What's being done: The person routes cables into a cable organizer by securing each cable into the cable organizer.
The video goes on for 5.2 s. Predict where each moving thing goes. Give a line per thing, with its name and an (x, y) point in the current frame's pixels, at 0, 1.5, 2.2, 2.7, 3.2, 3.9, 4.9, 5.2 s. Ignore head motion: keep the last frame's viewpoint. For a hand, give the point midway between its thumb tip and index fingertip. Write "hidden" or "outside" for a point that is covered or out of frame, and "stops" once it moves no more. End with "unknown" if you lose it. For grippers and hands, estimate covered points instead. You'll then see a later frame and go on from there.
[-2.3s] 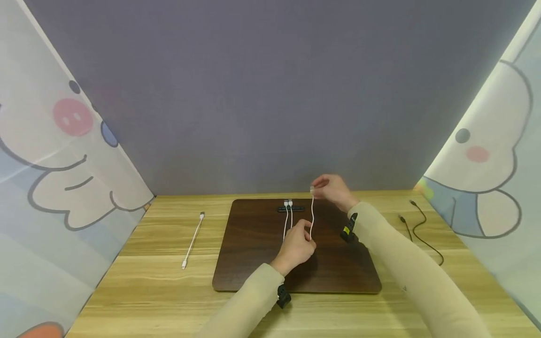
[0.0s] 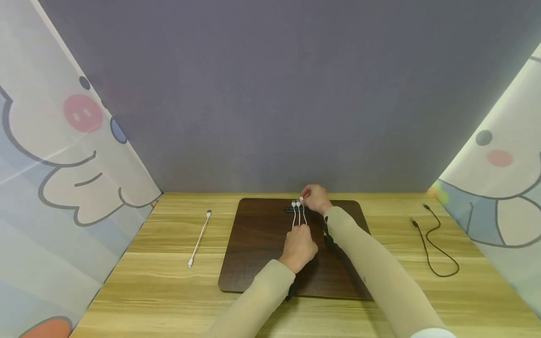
long black USB cable: (448, 276) (448, 276) (448, 276) (448, 276) (448, 276) (439, 276) (411, 277) (400, 278)
left hand: (311, 247) (318, 247) (333, 245) (346, 249) (364, 259) (367, 261) (382, 262) (391, 262)
right hand: (302, 201) (320, 207) (355, 217) (395, 219) (416, 218) (415, 222) (394, 217) (388, 215)

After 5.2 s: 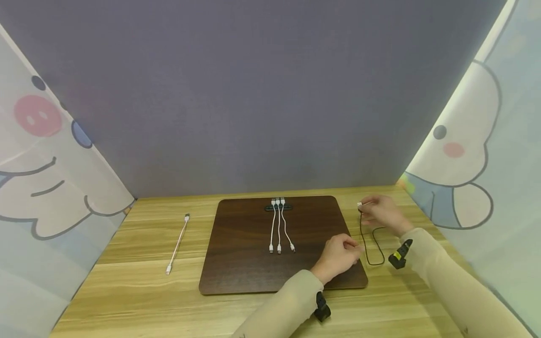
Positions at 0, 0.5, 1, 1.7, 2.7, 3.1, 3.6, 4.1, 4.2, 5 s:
long black USB cable: (374, 265) (364, 266) (351, 262) (335, 256) (320, 246) stops
left hand: (366, 251) (361, 250) (345, 244) (323, 234) (301, 228) (298, 229) (296, 239) (297, 239) (297, 239) (304, 241)
right hand: (362, 207) (355, 206) (344, 200) (323, 190) (297, 186) (290, 189) (288, 194) (288, 196) (287, 197) (289, 201)

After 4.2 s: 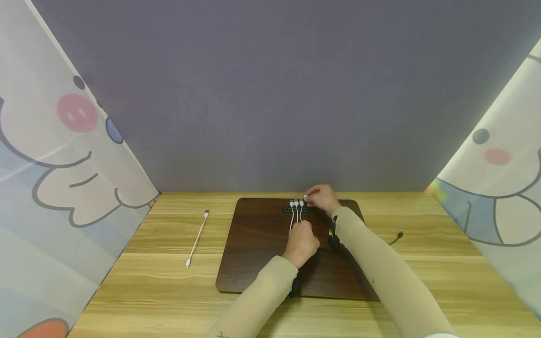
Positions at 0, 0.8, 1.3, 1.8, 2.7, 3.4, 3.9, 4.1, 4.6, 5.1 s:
long black USB cable: (334, 251) (336, 253) (335, 251) (350, 253) stops
left hand: (315, 243) (322, 245) (313, 243) (296, 235) (251, 218) (218, 208) (200, 209) (199, 211) (201, 216) (205, 221)
right hand: (306, 199) (307, 203) (310, 208) (309, 214) (290, 231) (276, 245) (271, 260) (266, 265) (253, 268) (243, 268)

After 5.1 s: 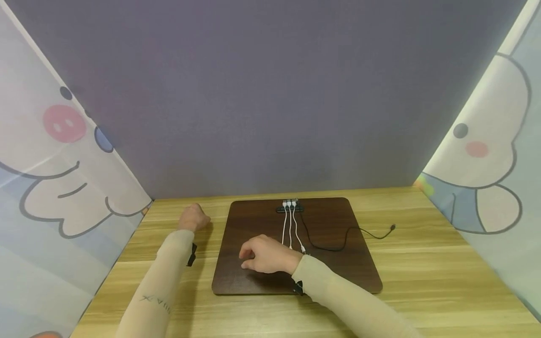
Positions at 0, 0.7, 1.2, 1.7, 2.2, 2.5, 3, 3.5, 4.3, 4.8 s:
straight white USB cable: (194, 243) (203, 247) (210, 247) (220, 236) (230, 226) (239, 225) (252, 222) (264, 222) (280, 218) (283, 215)
left hand: (199, 225) (212, 218) (214, 214) (217, 208) (221, 201) (229, 197) (242, 196) (256, 193) (275, 193) (279, 196)
right hand: (237, 269) (231, 264) (220, 256) (212, 255) (218, 254) (230, 253) (249, 254) (264, 249) (281, 251) (281, 248)

